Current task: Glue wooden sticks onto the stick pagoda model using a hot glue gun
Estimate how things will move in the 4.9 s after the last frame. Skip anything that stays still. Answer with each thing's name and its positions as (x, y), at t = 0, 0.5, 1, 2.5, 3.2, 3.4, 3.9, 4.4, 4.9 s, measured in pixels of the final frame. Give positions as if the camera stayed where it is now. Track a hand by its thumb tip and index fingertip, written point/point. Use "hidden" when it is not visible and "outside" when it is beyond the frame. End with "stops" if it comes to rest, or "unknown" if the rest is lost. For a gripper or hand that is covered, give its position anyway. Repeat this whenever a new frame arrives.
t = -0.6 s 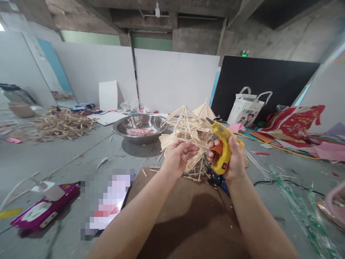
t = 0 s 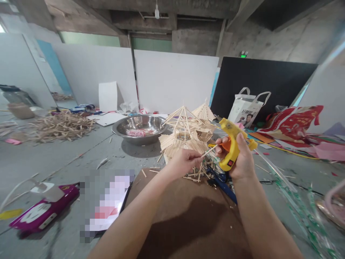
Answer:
yellow hot glue gun: (233, 141) (240, 139) (234, 141) (234, 141) (233, 141) (233, 141) (230, 140) (226, 130) (212, 126)
thin wooden stick: (208, 152) (198, 137) (197, 134) (195, 134) (195, 135) (195, 135) (189, 134) (189, 136) (201, 143)
left hand: (204, 160)/(203, 166) (191, 148)/(194, 150) (190, 146)/(191, 149) (189, 146)/(187, 147) (188, 146)/(186, 147) (189, 146)/(188, 147) (189, 141)/(189, 144) (188, 146)/(189, 147) (196, 150)/(197, 153)
right hand: (241, 134)/(227, 142) (237, 140)/(228, 144) (227, 143)/(224, 151) (224, 144)/(225, 154) (224, 145)/(224, 155) (224, 145)/(224, 154) (223, 142)/(221, 152) (226, 126)/(223, 129) (219, 118)/(209, 124)

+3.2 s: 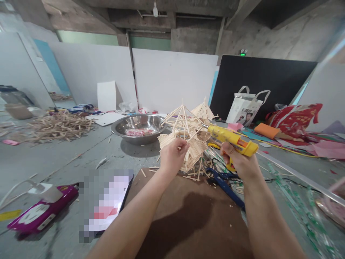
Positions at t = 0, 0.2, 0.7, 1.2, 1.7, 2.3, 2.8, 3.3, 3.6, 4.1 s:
yellow hot glue gun: (232, 140) (232, 140) (229, 139) (225, 129) (211, 125) (209, 125) (206, 132) (205, 133) (208, 133) (193, 142)
thin wooden stick: (194, 134) (194, 135) (187, 133) (188, 135) (200, 142) (193, 144) (182, 146) (182, 143) (181, 143) (162, 124)
stick pagoda model with open-frame top roof: (183, 137) (183, 137) (183, 137) (183, 137) (181, 138) (178, 138) (174, 142) stops
left hand: (187, 145)/(185, 146) (188, 145)/(187, 147) (188, 141)/(188, 144) (187, 145)/(188, 146) (195, 149)/(196, 152) (188, 150)/(189, 153) (177, 153)/(177, 155) (175, 150)/(176, 151) (174, 151)/(174, 153) (163, 132)/(163, 134)
right hand: (223, 144)/(223, 154) (223, 144)/(223, 153) (222, 141)/(221, 151) (225, 124)/(222, 128) (218, 117)/(209, 123) (217, 119)/(207, 124) (214, 128)/(203, 131) (213, 130)/(201, 133) (213, 130)/(202, 135) (185, 146)/(190, 152)

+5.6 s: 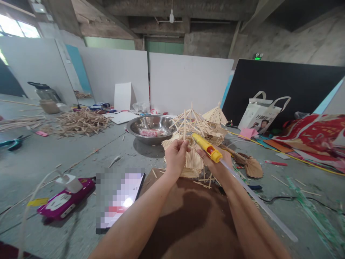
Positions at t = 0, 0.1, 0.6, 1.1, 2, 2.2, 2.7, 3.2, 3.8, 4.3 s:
yellow hot glue gun: (208, 147) (208, 148) (206, 148) (227, 143) (231, 143) stops
thin wooden stick: (185, 129) (185, 130) (185, 130) (191, 126) (191, 124) stops
left hand: (187, 141)/(187, 147) (187, 141)/(187, 147) (187, 141)/(187, 147) (191, 140)/(190, 147) (191, 137)/(190, 144) stops
right hand: (200, 152)/(207, 158) (201, 152)/(207, 158) (200, 153)/(205, 157) (217, 147)/(220, 154) (222, 146)/(224, 156) stops

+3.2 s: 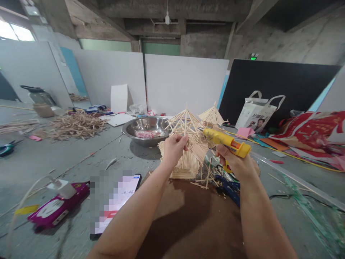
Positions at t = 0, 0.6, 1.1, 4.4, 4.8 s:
yellow hot glue gun: (227, 143) (227, 143) (227, 143) (267, 181) (267, 181)
left hand: (186, 136)/(184, 147) (187, 136)/(186, 145) (187, 136)/(185, 145) (220, 212)/(221, 217) (176, 182)/(178, 182)
right hand: (217, 146)/(219, 155) (218, 146)/(219, 155) (217, 146)/(219, 155) outside/(162, 237) (201, 186)/(199, 183)

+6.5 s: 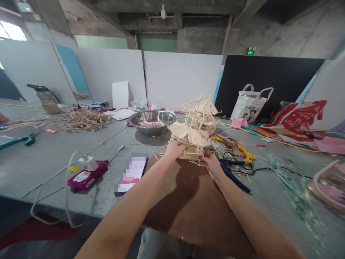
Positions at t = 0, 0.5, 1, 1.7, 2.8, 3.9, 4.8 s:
stick pagoda model with open-frame top roof: (194, 130) (197, 130) (200, 129) (199, 128) (190, 135) (188, 139) (188, 140)
right hand: (202, 157)/(204, 151) (197, 166)/(195, 165) (192, 170)/(192, 163) (191, 169)/(191, 164) (193, 173)/(195, 169) (206, 165)/(207, 166) (210, 162)/(204, 160)

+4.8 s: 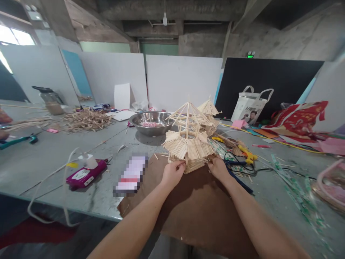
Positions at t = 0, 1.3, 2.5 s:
stick pagoda model with open-frame top roof: (188, 138) (188, 135) (187, 128)
left hand: (184, 165)/(187, 163) (183, 156)/(183, 158) (179, 140)/(176, 143)
right hand: (210, 162)/(204, 159) (201, 166)/(197, 159) (157, 170)/(156, 164)

